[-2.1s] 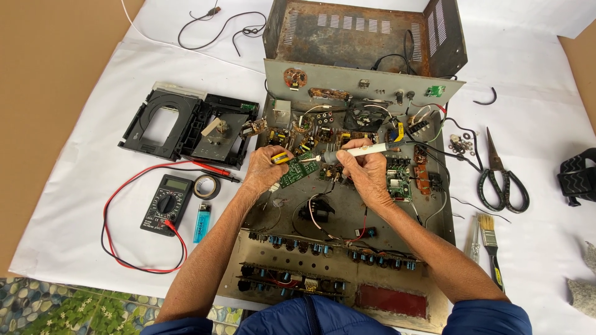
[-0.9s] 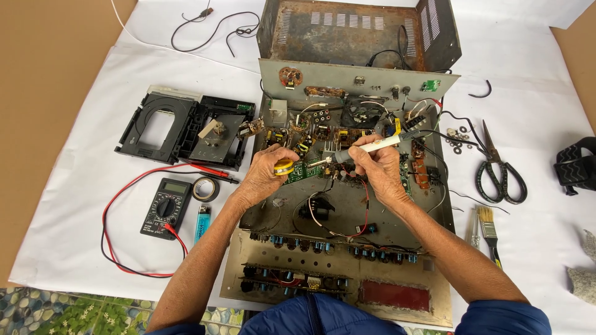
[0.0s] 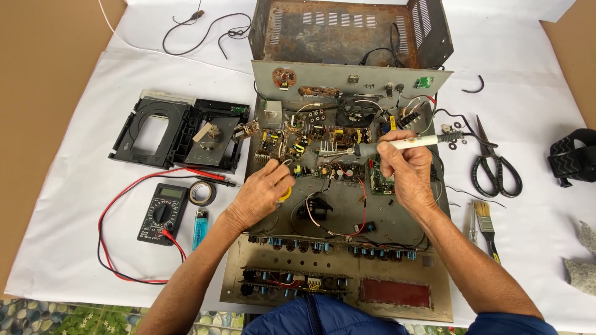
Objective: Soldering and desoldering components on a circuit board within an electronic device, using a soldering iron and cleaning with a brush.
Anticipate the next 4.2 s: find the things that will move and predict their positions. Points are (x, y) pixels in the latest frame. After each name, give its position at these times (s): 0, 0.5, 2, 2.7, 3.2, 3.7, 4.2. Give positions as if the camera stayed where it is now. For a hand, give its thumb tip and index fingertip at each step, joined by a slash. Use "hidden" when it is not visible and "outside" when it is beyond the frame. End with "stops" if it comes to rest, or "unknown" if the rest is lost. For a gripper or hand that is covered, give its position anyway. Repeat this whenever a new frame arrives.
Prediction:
white and grey soldering iron: (399, 144) (424, 151) (403, 155) (404, 155) (401, 155) (381, 151) (362, 148)
yellow solder spool: (285, 193) hidden (273, 187) (279, 181) (273, 179) (245, 161) (248, 171)
left hand: (288, 180)/(288, 186) (289, 191)/(284, 195) (275, 185)/(281, 179) (286, 188)/(280, 171) (283, 183)/(277, 169) (265, 158)/(265, 156) (251, 171)/(255, 155)
right hand: (381, 142)/(382, 139) (415, 146)/(411, 144) (390, 152)/(384, 148) (392, 151)/(386, 147) (389, 152)/(384, 148) (367, 152)/(364, 147) (347, 149)/(343, 144)

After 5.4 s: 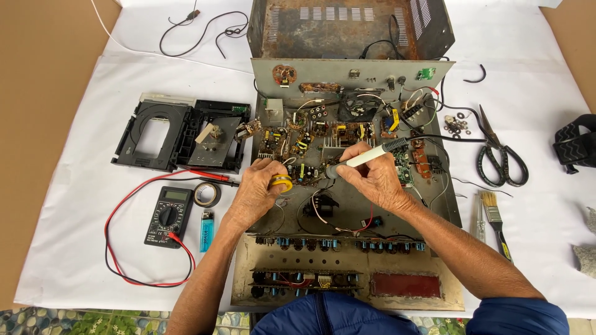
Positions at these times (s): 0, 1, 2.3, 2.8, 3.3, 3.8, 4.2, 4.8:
yellow solder spool: (281, 183) (277, 163) (279, 158) (283, 150) (291, 174) (294, 179) (291, 182) (287, 183)
left hand: (288, 185)/(286, 179) (278, 166)/(275, 162) (279, 163)/(277, 154) (282, 157)/(279, 147) (291, 180)/(291, 169) (296, 187)/(296, 178) (291, 193)/(290, 183) (289, 192)/(282, 185)
right hand: (338, 168)/(342, 157) (346, 166)/(344, 154) (345, 156)/(347, 148) (338, 158)/(341, 147) (343, 161)/(344, 158) (342, 166)/(342, 161) (338, 169)/(338, 161) (333, 175)/(332, 166)

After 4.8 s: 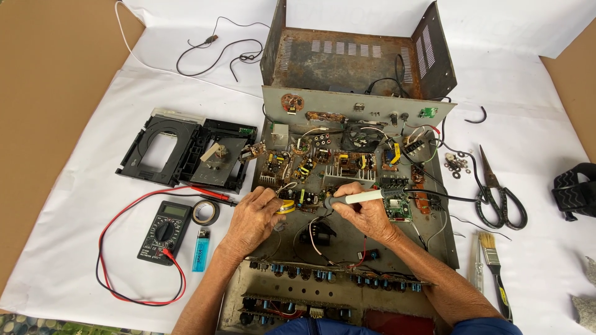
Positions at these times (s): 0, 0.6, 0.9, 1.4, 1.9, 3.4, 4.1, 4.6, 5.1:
white and grey soldering iron: (357, 197) (357, 199) (356, 199) (355, 199) (357, 197) (360, 198) (363, 192) (370, 178) (368, 141)
yellow solder spool: (286, 207) (285, 206) (286, 207) (287, 206) (287, 207) (276, 204) (278, 199) (274, 200) (265, 185)
left hand: (287, 215)/(280, 207) (286, 215)/(279, 209) (287, 215)/(280, 208) (288, 212)/(282, 206) (288, 212)/(282, 208) (278, 211)/(272, 202) (280, 206)/(275, 198) (277, 207)/(271, 199) (268, 191)/(259, 181)
right hand: (332, 202)/(332, 193) (333, 203)/(334, 194) (333, 204)/(333, 195) (332, 204)/(332, 194) (334, 201)/(334, 194) (337, 203)/(336, 196) (338, 195)/(337, 186) (350, 185)/(346, 177) (343, 146)/(341, 142)

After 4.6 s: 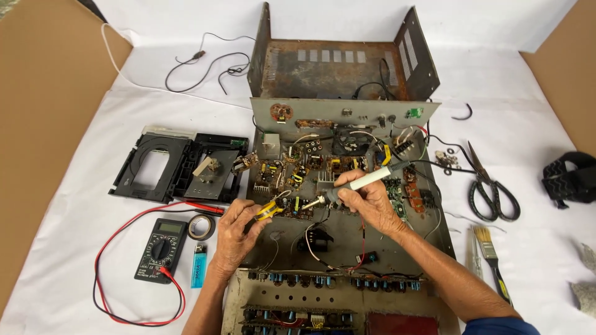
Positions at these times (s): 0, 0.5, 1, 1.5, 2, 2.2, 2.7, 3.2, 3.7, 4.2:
white and grey soldering iron: (359, 182) (355, 146) (353, 143) (373, 138) (373, 140) (370, 140) (359, 141) (330, 149) (330, 156) (331, 157)
yellow solder spool: (266, 210) (256, 197) (269, 174) (297, 179) (298, 181) (296, 179) (275, 172) (275, 181) stops
left hand: (270, 217)/(263, 210) (260, 202)/(250, 194) (270, 179)/(266, 172) (301, 178)/(296, 178) (303, 179)/(294, 184) (301, 178)/(292, 184) (278, 179)/(274, 175) (276, 188)/(273, 179) (278, 186)/(274, 178) (273, 184)/(270, 176)
right hand: (340, 191)/(336, 183) (330, 153)/(328, 148) (331, 141)/(331, 142) (351, 133)/(349, 133) (350, 135)/(348, 134) (347, 135)/(346, 135) (335, 142)/(337, 141) (311, 158)/(316, 155) (308, 161)/(316, 157) (308, 164)/(314, 160)

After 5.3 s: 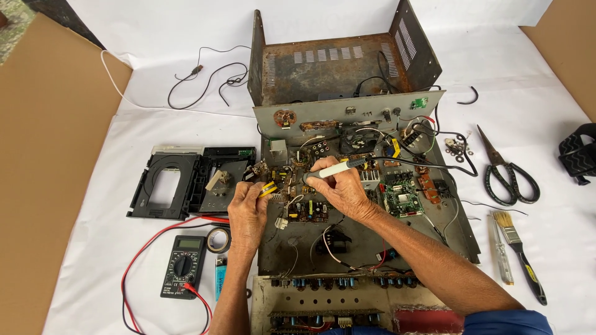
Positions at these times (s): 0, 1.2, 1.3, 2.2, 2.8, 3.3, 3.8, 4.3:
white and grey soldering iron: (332, 170) (317, 166) (318, 166) (326, 165) (335, 162) (334, 164) stops
yellow solder spool: (268, 189) (264, 193) (268, 190) (280, 183) (294, 181) (298, 180) stops
left hand: (269, 194)/(263, 184) (261, 201)/(260, 189) (266, 198)/(264, 185) (277, 188)/(275, 175) (291, 187)/(289, 176) (294, 187)/(294, 176) stops

